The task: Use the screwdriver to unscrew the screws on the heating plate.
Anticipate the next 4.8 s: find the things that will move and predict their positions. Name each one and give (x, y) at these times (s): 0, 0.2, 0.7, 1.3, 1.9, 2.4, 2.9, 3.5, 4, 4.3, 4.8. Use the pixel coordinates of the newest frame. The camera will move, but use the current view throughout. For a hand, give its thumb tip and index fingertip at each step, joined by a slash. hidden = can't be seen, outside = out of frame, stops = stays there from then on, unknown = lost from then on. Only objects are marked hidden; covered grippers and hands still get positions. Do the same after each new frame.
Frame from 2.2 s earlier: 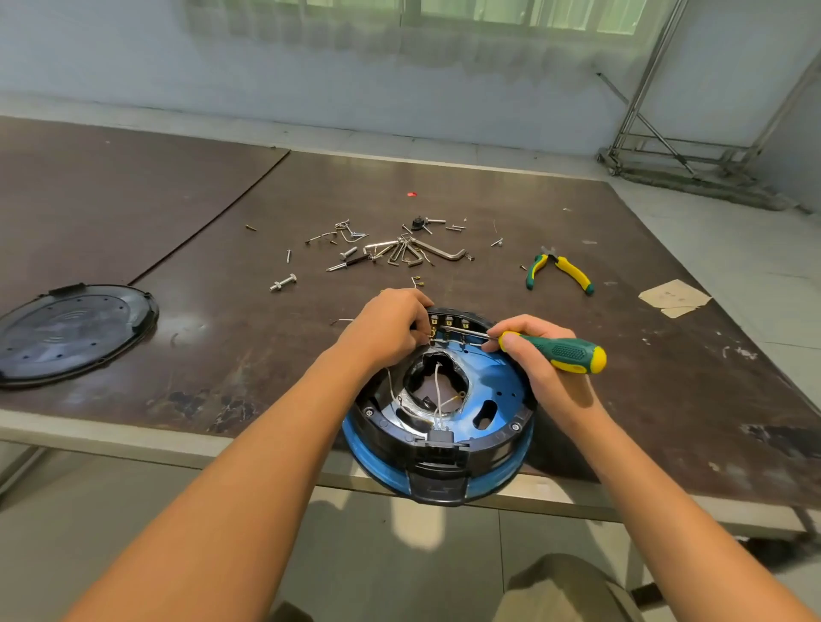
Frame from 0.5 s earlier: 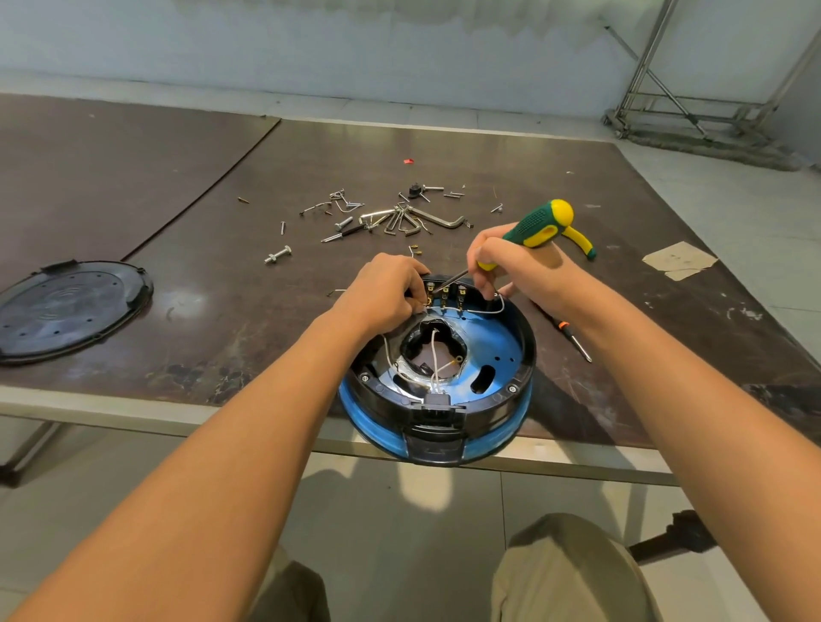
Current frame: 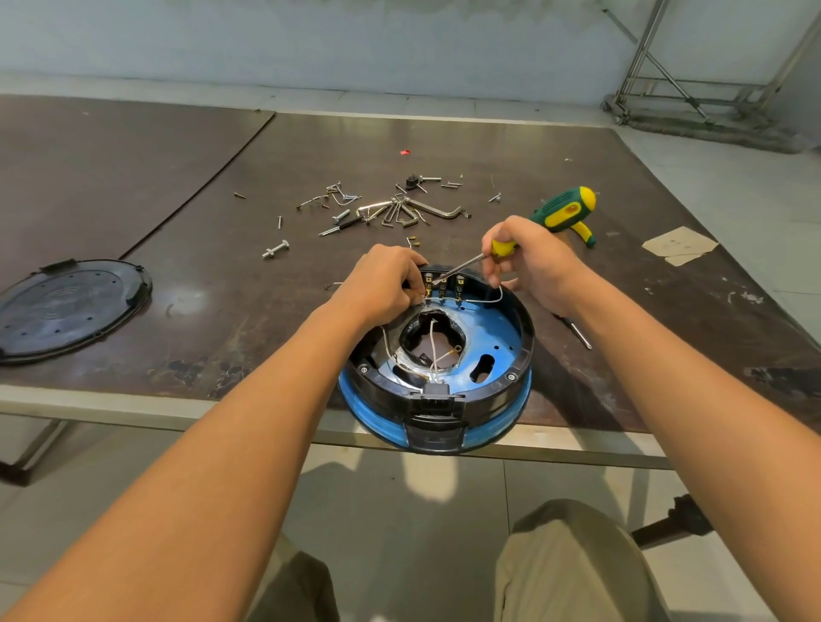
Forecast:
green and yellow screwdriver: (534, 227) (538, 244) (528, 244) (538, 237) (538, 234) (535, 237) (538, 242) (544, 252) (547, 254) (544, 255) (539, 253)
right hand: (492, 241)/(483, 257) (497, 256)/(484, 268) (489, 252)/(477, 268) (498, 244)/(486, 258) (505, 241)/(504, 245) (507, 238)/(503, 244) (504, 239)/(493, 251) (502, 251)/(494, 265) (510, 252)/(501, 269) (510, 254)/(498, 271) (499, 245)/(488, 266)

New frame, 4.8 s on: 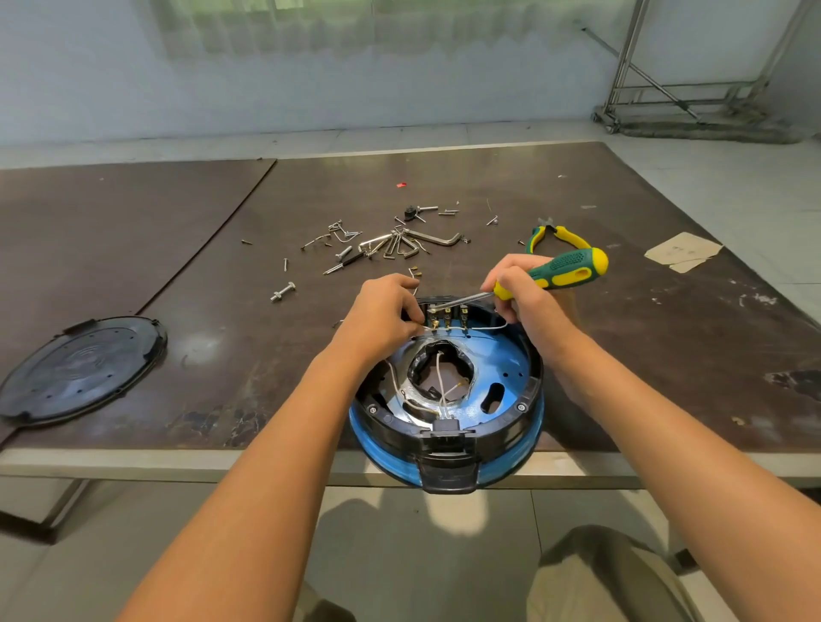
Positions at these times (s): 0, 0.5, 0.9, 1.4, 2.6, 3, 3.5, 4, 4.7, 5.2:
green and yellow screwdriver: (536, 278) (509, 291) (510, 292) (505, 296) (514, 264) (514, 264) (516, 268) stops
right hand: (496, 274)/(487, 295) (470, 284)/(467, 300) (470, 284)/(465, 303) (464, 289)/(463, 308) (480, 267)/(472, 283) (480, 268)/(476, 284) (480, 274)/(476, 287) (477, 276)/(472, 290) stops

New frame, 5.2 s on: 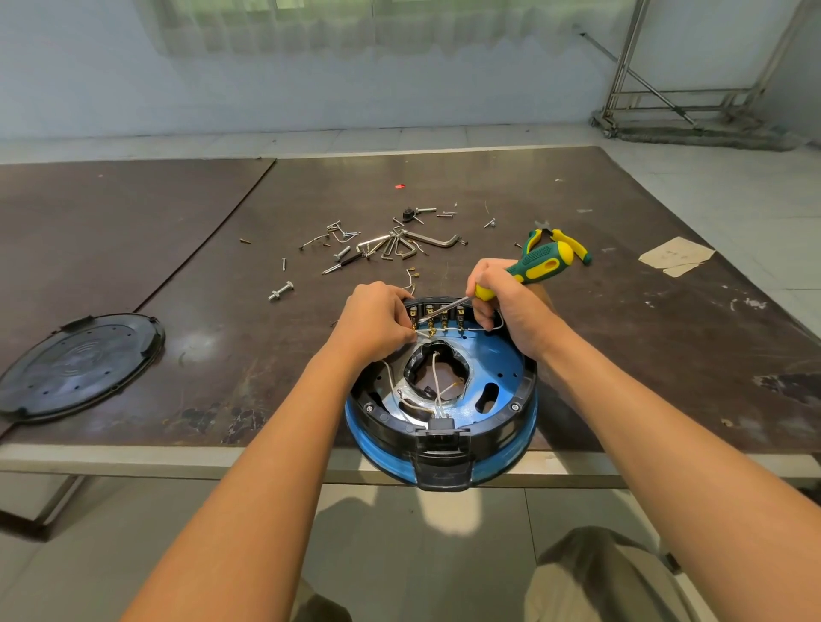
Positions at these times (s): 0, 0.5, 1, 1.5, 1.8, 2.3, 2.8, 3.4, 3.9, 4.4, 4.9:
green and yellow screwdriver: (512, 274) (520, 275) (518, 277) (515, 279) (514, 279) (541, 277) (536, 317) (542, 329) (541, 324) (545, 324) (558, 317)
left hand: (410, 335)/(412, 337) (419, 315)/(413, 320) (399, 245)/(395, 244) (391, 260)/(396, 254) (394, 278)/(417, 278) (437, 325)/(448, 329) (451, 328)/(459, 324) (445, 327)/(460, 323) stops
right hand: (475, 278)/(470, 296) (482, 274)/(476, 290) (481, 274)/(473, 292) (479, 276)/(470, 293) (481, 277)/(472, 294) (505, 270)/(498, 289) (501, 312)/(507, 328) (503, 311)/(504, 331) (499, 313)/(506, 333) (504, 311)/(507, 333) (515, 305)/(515, 327)

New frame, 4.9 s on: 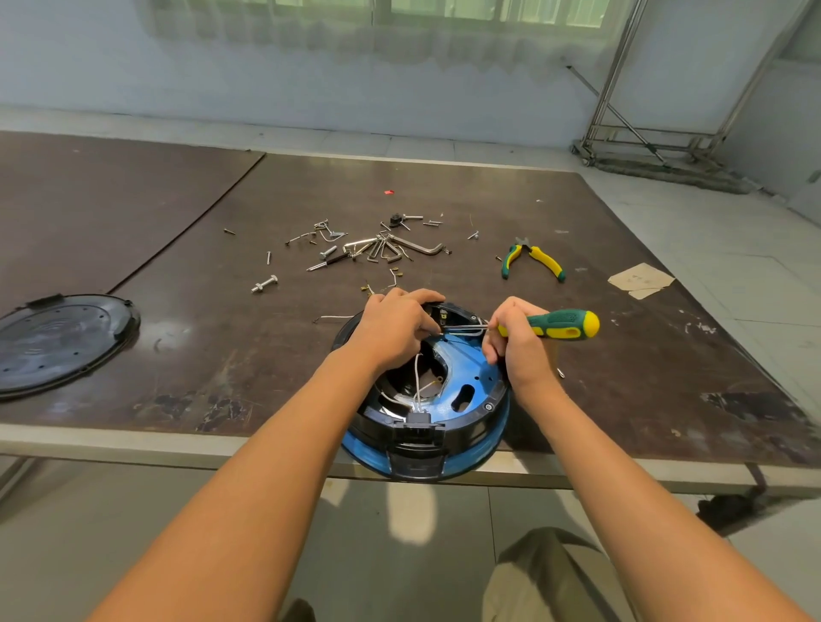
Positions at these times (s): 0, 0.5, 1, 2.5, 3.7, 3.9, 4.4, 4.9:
green and yellow screwdriver: (534, 327) (526, 341) (523, 310) (535, 294) (526, 304) (538, 312) (541, 293) (540, 292)
right hand: (495, 313)/(494, 333) (493, 320)/(489, 342) (490, 306)/(491, 325) (498, 297)/(496, 307) (490, 302)/(489, 324) (499, 310)/(501, 321) (501, 297)/(505, 305) (502, 294)/(504, 304)

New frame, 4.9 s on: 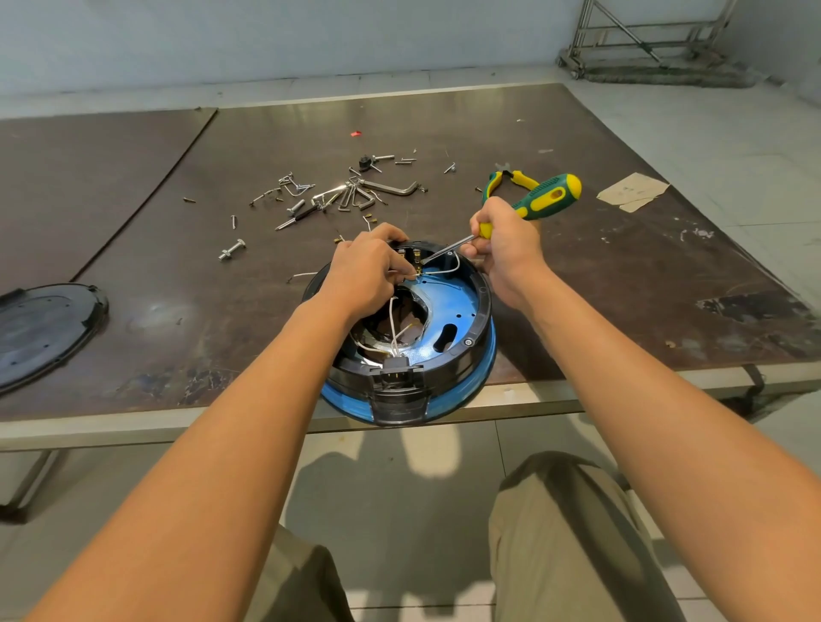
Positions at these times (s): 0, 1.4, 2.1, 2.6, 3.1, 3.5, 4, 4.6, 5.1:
green and yellow screwdriver: (516, 214) (518, 223) (515, 205) (493, 236) (478, 264) (475, 266) (463, 235) (477, 240) (463, 248)
left hand: (395, 279)/(416, 271) (401, 275)/(414, 275) (398, 277)/(414, 276) (399, 280)/(396, 280) stops
right hand: (476, 223)/(478, 233) (477, 226)/(477, 244) (475, 216)/(479, 227) (453, 234)/(450, 257) (440, 255)/(441, 274) (439, 254)/(439, 273) (434, 235)/(442, 259) (441, 237)/(447, 263) (432, 246)/(433, 267)

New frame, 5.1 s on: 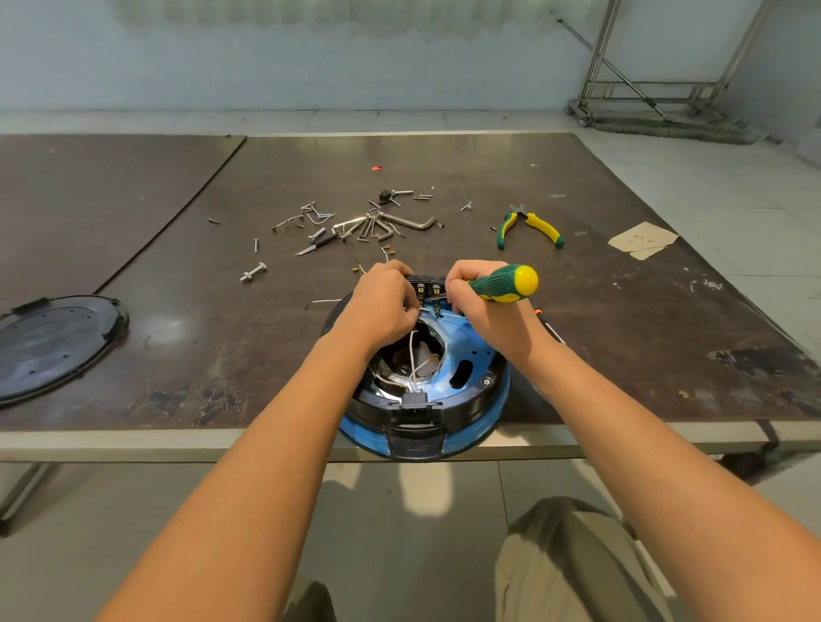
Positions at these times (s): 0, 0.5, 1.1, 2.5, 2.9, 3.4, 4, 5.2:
green and yellow screwdriver: (484, 287) (497, 268) (472, 296) (499, 262) (499, 261) (501, 259) (508, 272) (503, 245)
right hand: (453, 284)/(454, 305) (463, 271)/(464, 289) (440, 298)/(445, 314) (463, 272)/(469, 284) (464, 270)/(470, 284) (464, 268)/(473, 282) (470, 275)/(471, 291) (465, 257)/(474, 269)

